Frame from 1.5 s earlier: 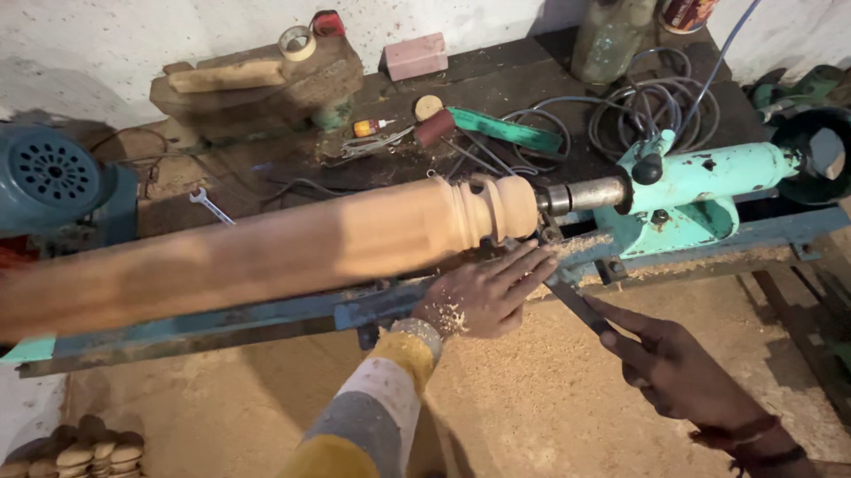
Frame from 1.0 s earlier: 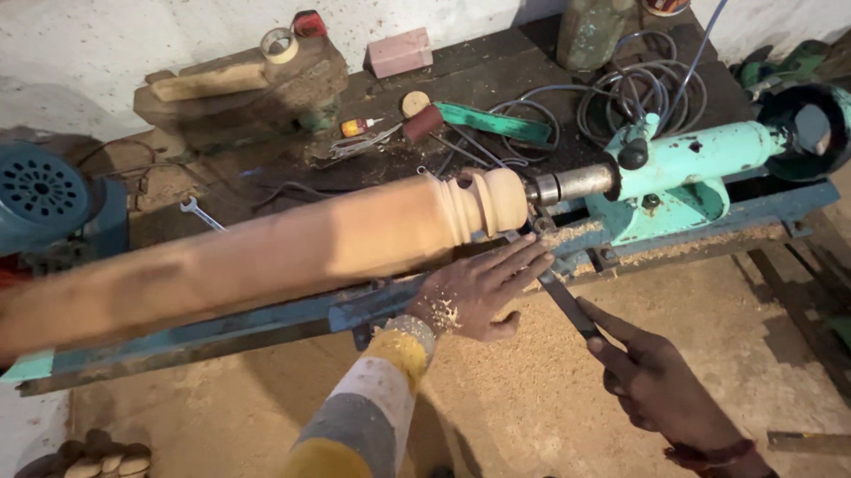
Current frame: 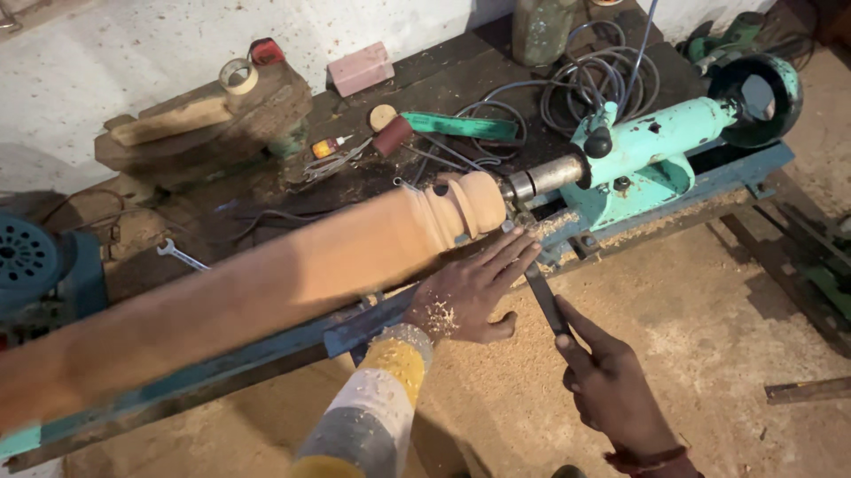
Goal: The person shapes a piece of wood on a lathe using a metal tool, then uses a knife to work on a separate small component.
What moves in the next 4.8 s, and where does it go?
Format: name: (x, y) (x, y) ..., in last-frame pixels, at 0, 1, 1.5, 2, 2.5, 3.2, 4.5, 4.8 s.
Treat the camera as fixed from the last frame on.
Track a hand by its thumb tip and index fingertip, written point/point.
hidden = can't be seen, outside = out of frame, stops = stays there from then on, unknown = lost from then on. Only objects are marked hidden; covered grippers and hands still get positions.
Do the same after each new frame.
flat dark metal turning chisel: (544, 296) (545, 289) (549, 291) (554, 290) (556, 291) (544, 296) (576, 269) (575, 266)
right hand: (556, 333)/(556, 305) (550, 320)/(552, 289) (562, 325)/(563, 293) (575, 327)/(566, 289) (577, 326)/(568, 290) (556, 331)/(554, 298) (603, 293)/(578, 258) (603, 288)/(584, 261)

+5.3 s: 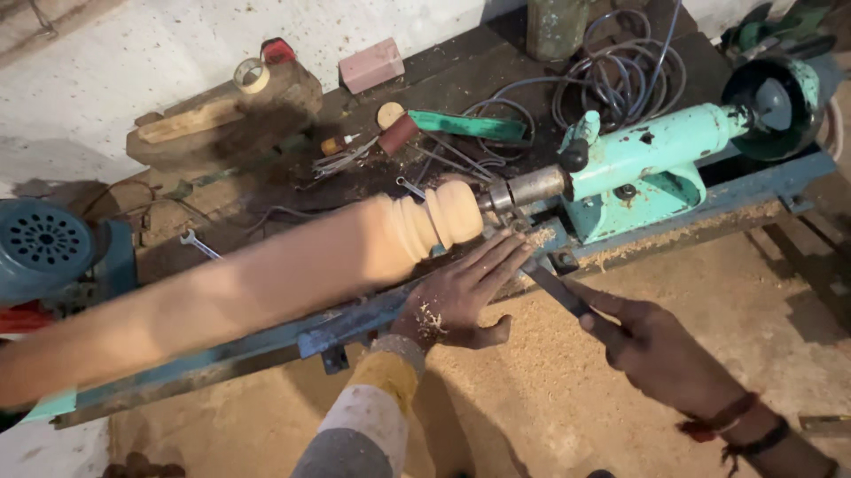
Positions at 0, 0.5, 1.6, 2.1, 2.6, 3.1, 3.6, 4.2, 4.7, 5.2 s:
flat dark metal turning chisel: (557, 289) (549, 288) (565, 269) (560, 284) (552, 290) (551, 291) (542, 292) (542, 287) stops
right hand: (572, 318)/(564, 275) (564, 320)/(559, 275) (596, 290)/(584, 266) (585, 315)/(577, 278) (568, 319)/(562, 282) (562, 321)/(558, 278) (553, 324)/(552, 283) (551, 314)/(552, 274) (559, 315)/(557, 278) (561, 314)/(553, 271)

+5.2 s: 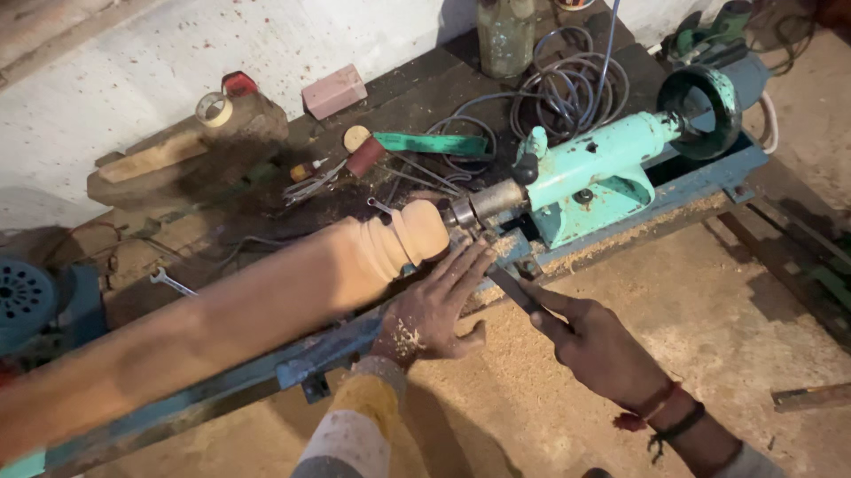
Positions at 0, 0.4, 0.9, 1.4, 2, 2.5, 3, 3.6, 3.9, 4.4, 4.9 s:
flat dark metal turning chisel: (513, 289) (519, 290) (521, 285) (526, 279) (532, 277) (514, 297) (519, 289) (525, 288) (525, 310) (587, 286) (446, 127)
left hand: (481, 326)/(488, 249) (481, 327)/(491, 251) (475, 325)/(489, 256) (479, 326)/(489, 255) (481, 326)/(489, 260) (475, 334)/(489, 259) (464, 322)/(483, 264) (469, 331)/(480, 263) (475, 339)/(483, 268) (481, 298)/(480, 235) (477, 190)/(459, 164)
right hand: (528, 316)/(518, 276) (533, 315)/(524, 275) (545, 311)/(530, 276) (554, 299)/(536, 272) (558, 292)/(543, 271) (531, 326)/(521, 283) (545, 312)/(534, 283) (552, 307)/(537, 278) (547, 339)/(542, 303) (621, 316)/(623, 292) (491, 147)/(480, 137)

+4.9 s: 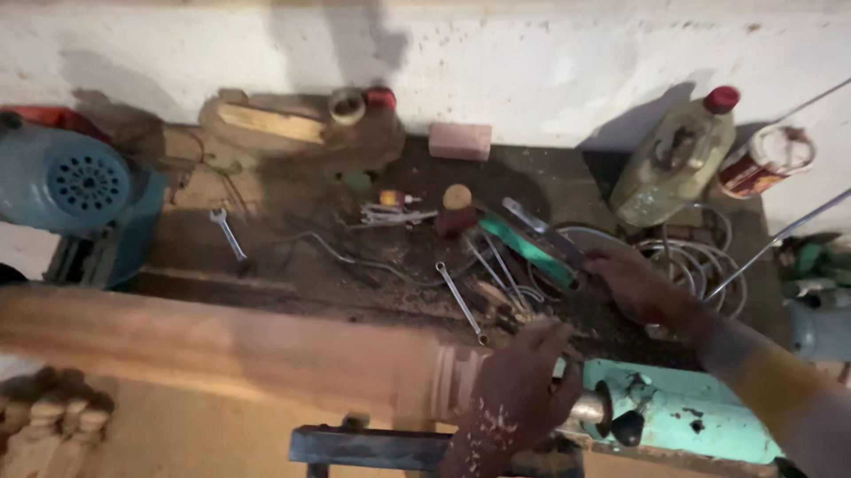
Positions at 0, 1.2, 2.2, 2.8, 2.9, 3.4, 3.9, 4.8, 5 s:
flat dark metal turning chisel: (552, 239) (529, 249) stops
pointed knife-like steel tool: hidden hidden (546, 177) outside outside outside outside outside outside
left hand: (575, 372)/(567, 329) (537, 306)/(519, 283) (558, 322)/(543, 293) outside outside outside outside (489, 477)/outside (491, 474)/(548, 474)
right hand: (586, 283)/(580, 267) (508, 281)/(519, 274) (552, 188)/(557, 195) outside outside outside outside outside outside

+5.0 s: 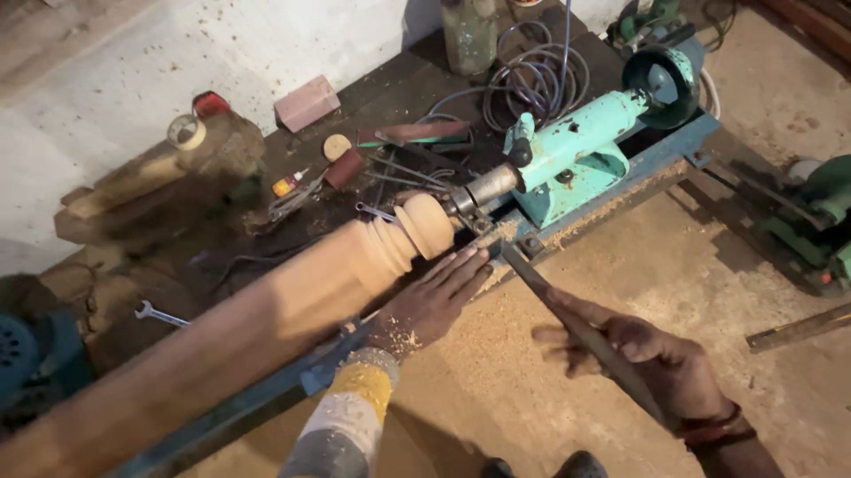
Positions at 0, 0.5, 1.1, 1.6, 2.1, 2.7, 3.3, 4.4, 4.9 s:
pointed knife-like steel tool: (574, 324) (622, 224) (602, 321) (519, 275) (506, 303) (504, 320) (477, 314) stops
left hand: (455, 297)/(487, 262) (457, 303)/(484, 266) (455, 303)/(472, 273) (451, 302)/(475, 268) (451, 302)/(486, 267) (449, 306)/(478, 274) (444, 313)/(457, 270) stops
right hand: (624, 348)/(552, 299) (634, 204)/(600, 221) (602, 293)/(578, 284) (527, 312)/(530, 266) (514, 313)/(501, 302) (504, 336)/(498, 291) (475, 334)/(475, 291) (467, 333)/(467, 293) (467, 334)/(468, 295)

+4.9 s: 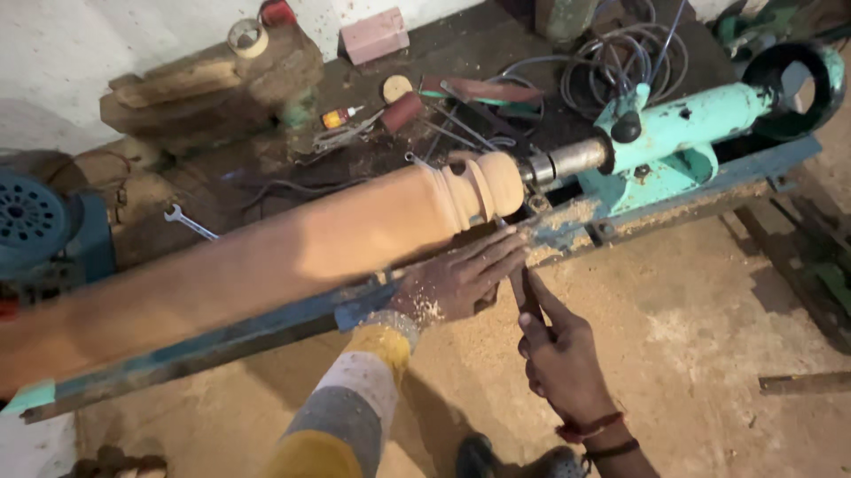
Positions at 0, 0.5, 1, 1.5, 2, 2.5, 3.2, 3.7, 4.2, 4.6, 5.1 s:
pointed knife-like steel tool: (528, 297) (542, 299) (549, 292) (548, 291) (551, 295) (551, 298) (550, 293) (551, 289) (533, 302) (528, 298) (519, 298)
right hand: (522, 316)/(526, 275) (541, 333)/(549, 287) (554, 318)/(551, 291) (555, 313)/(543, 291) (558, 318)/(544, 299) (560, 322)/(547, 301) (559, 317)/(548, 295) (554, 334)/(563, 281) (528, 332)/(539, 281) (520, 323)/(527, 275) (507, 323)/(518, 275)

